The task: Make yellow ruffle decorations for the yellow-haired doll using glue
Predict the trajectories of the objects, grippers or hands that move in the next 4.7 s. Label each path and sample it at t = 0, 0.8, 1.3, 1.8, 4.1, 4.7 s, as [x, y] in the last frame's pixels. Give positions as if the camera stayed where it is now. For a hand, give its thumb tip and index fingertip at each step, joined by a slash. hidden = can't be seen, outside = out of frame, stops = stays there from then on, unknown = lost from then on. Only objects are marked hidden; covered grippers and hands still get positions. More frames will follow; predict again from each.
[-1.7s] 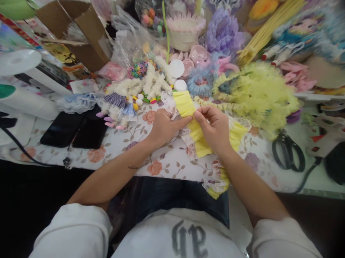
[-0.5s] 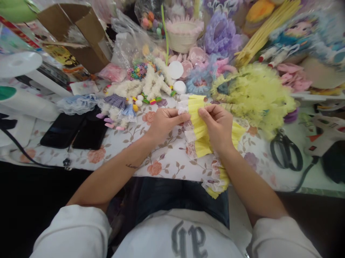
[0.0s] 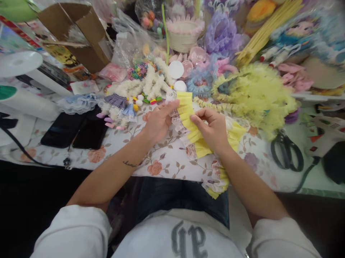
yellow ruffled ribbon with white lace: [197, 138] [199, 139] [199, 138] [204, 113] [204, 140] [192, 138]
white hot glue gun with orange trigger: [329, 132] [329, 132] [329, 132] [329, 132] hidden [216, 118]
left hand: [181, 99]/[186, 104] [192, 122]/[189, 112] [190, 116]/[188, 113] [158, 85]/[153, 89] [178, 100]/[170, 99] [172, 103]/[170, 101]
right hand: [191, 115]/[194, 121] [192, 115]/[194, 122] [198, 107]/[193, 114] [209, 112]/[210, 101] unknown

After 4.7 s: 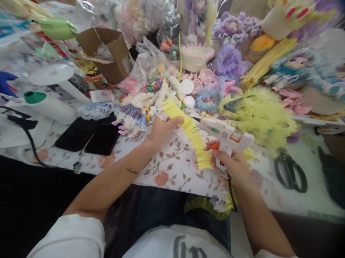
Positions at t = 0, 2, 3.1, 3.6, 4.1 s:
yellow ruffled ribbon with white lace: [201, 152] [201, 153] [201, 154] [207, 158] [207, 159]
white hot glue gun with orange trigger: [226, 136] [222, 139] [223, 138] [325, 138] hidden
right hand: [211, 150]/[208, 150] [209, 151]/[209, 156] [209, 148]/[208, 152] [296, 146]/[282, 143] unknown

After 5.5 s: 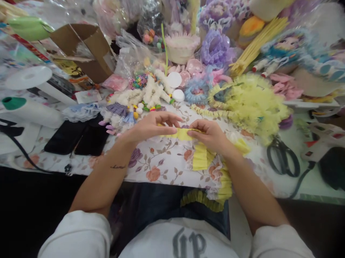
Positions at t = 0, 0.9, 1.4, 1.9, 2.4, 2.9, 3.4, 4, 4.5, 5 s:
left hand: [177, 129]/[181, 119] [179, 129]/[181, 129] [179, 128]/[181, 129] [179, 128]/[181, 129] stops

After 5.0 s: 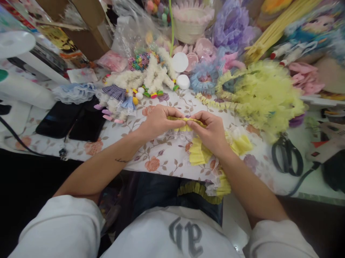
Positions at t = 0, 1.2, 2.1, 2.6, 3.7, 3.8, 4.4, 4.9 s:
yellow ruffled ribbon with white lace: [198, 152] [201, 145] [198, 146] [199, 147] [199, 152] [199, 152] [199, 149] [199, 148]
left hand: [187, 123]/[186, 122] [188, 106]/[187, 102] [192, 116]/[186, 112] [192, 116]/[186, 115] [196, 117]/[188, 109] [193, 115]/[186, 113] [193, 115]/[188, 119] [197, 118]/[191, 111]
right hand: [187, 121]/[189, 124] [198, 109]/[200, 114] [192, 112]/[193, 116] [193, 114]/[197, 120] [192, 109]/[194, 116] [192, 108]/[194, 116] [195, 106]/[199, 115] [197, 105]/[200, 112]

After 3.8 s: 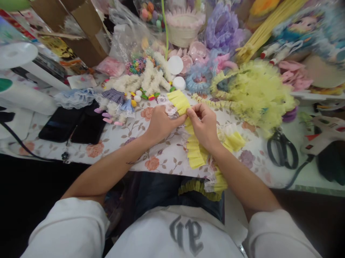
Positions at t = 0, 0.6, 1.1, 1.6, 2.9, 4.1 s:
right hand: [187, 108]/[190, 115] [190, 105]/[194, 114] [192, 105]/[195, 112] [189, 105]/[190, 113] [193, 104]/[195, 112] [193, 106]/[197, 113]

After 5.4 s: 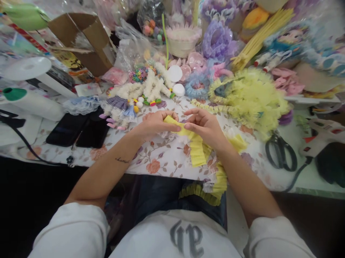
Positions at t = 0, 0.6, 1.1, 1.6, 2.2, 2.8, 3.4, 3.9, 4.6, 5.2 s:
yellow ruffled ribbon with white lace: [198, 151] [203, 130] [212, 135] [215, 135] [211, 112] [214, 115] [218, 130] [219, 121] [198, 135] [189, 129]
white hot glue gun with orange trigger: [323, 134] [323, 134] [323, 134] [323, 134] [323, 134] [323, 134] [323, 134] [337, 132] [218, 108] [192, 125]
left hand: [183, 130]/[176, 123] [160, 99]/[148, 97] [161, 100]/[151, 95] [168, 105]/[161, 100] [179, 117]/[176, 111] [185, 127]/[182, 118] [178, 114]/[171, 108] [160, 95]/[147, 92] [170, 105]/[163, 103] [173, 110]/[168, 105]
right hand: [182, 126]/[185, 116] [209, 132]/[208, 116] [228, 155]/[230, 156] [258, 44]/[242, 47] [180, 121]/[182, 113] [188, 120]/[192, 123] [318, 135]/[329, 133] [308, 136]/[316, 143] [207, 129]/[205, 125] [194, 138]/[193, 143]

